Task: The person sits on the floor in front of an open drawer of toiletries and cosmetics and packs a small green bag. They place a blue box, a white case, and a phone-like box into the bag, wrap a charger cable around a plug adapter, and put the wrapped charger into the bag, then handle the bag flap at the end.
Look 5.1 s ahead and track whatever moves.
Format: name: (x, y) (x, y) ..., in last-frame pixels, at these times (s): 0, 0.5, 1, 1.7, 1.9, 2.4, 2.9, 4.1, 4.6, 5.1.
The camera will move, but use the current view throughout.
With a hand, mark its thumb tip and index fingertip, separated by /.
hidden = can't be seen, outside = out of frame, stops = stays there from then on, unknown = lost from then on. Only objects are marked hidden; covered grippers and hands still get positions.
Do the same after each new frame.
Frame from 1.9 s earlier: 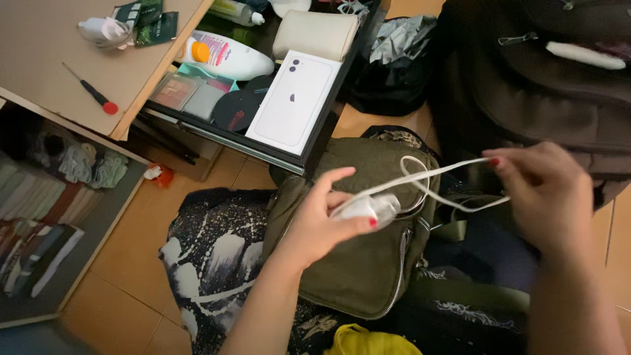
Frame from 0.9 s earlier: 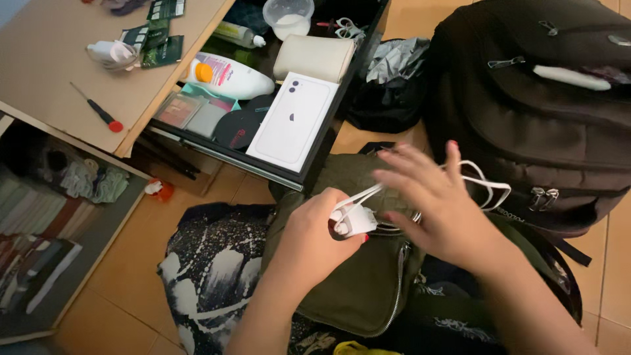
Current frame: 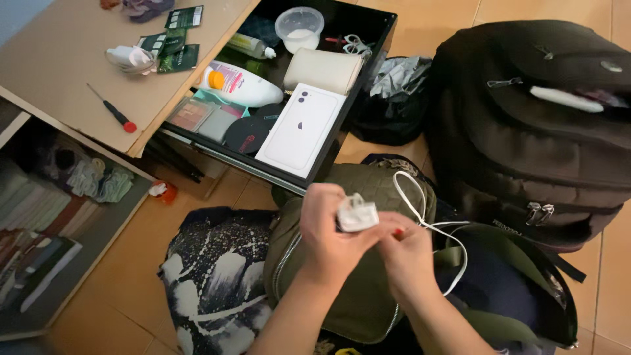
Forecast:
white charger with cable: (357, 215) (355, 207) (369, 249) (359, 233) (344, 226) (350, 206) (344, 202) (368, 239) (351, 233) (336, 212)
left hand: (396, 226)/(347, 207) (367, 211)/(347, 205) (369, 222)/(369, 238) (337, 197)/(365, 210) (314, 194)/(345, 192) (321, 185)/(333, 171) (321, 188)/(332, 172) (400, 269)/(371, 216) (363, 218)/(363, 210) (318, 184)/(324, 184)
right hand: (374, 233)/(367, 222) (382, 260)/(373, 237) (416, 243)/(396, 230) (375, 219)/(371, 208) (366, 229)/(355, 208) (373, 248)/(369, 234) (375, 267)/(371, 251) (389, 220)/(386, 211) (365, 230)/(361, 223) (358, 249)/(352, 235)

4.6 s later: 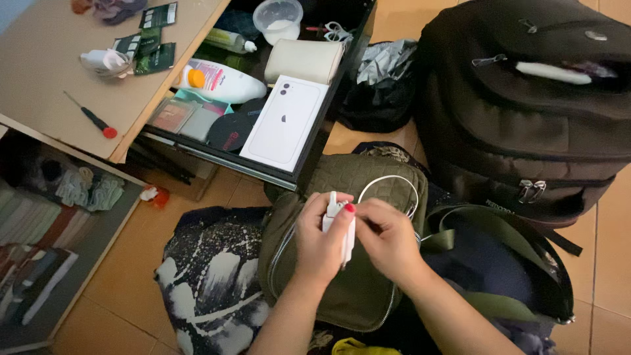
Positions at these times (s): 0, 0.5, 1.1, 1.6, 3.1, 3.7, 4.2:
white charger with cable: (339, 226) (322, 206) (334, 220) (363, 242) (313, 204) (356, 230) (335, 239)
left hand: (349, 210)/(349, 202) (300, 180)/(307, 179) (314, 218)/(338, 203) (385, 262)/(388, 223) (297, 211)/(308, 178) (374, 250)/(360, 225) (339, 237)/(337, 193)
right hand: (353, 221)/(348, 214) (348, 241)/(341, 227) (370, 251)/(376, 241) (392, 220)/(387, 214) (363, 282)/(349, 260) (386, 205)/(384, 195) (356, 224)/(348, 214)

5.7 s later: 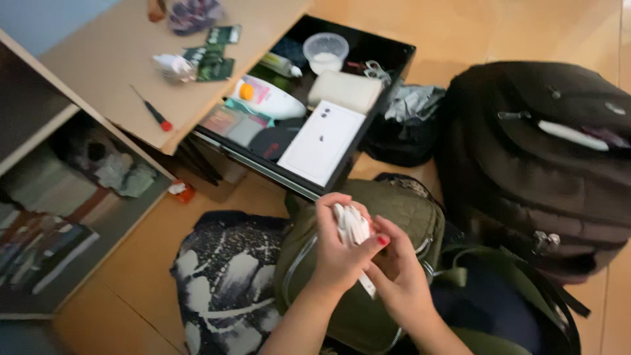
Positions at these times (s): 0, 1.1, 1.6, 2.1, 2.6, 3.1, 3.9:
white charger with cable: (352, 227) (162, 86) (101, 88) (106, 95) stops
left hand: (381, 239)/(350, 205) (154, 192)/(164, 186) (206, 192)/(201, 194) (177, 178)/(153, 178) (139, 180)/(118, 179) (210, 152)/(183, 136) (364, 232)/(386, 198)
right hand: (365, 266)/(379, 224) (180, 105)/(184, 83) (112, 100)/(110, 77) (119, 108)/(111, 83) (130, 107)/(124, 83) (273, 115)/(269, 95) (405, 251)/(404, 233)

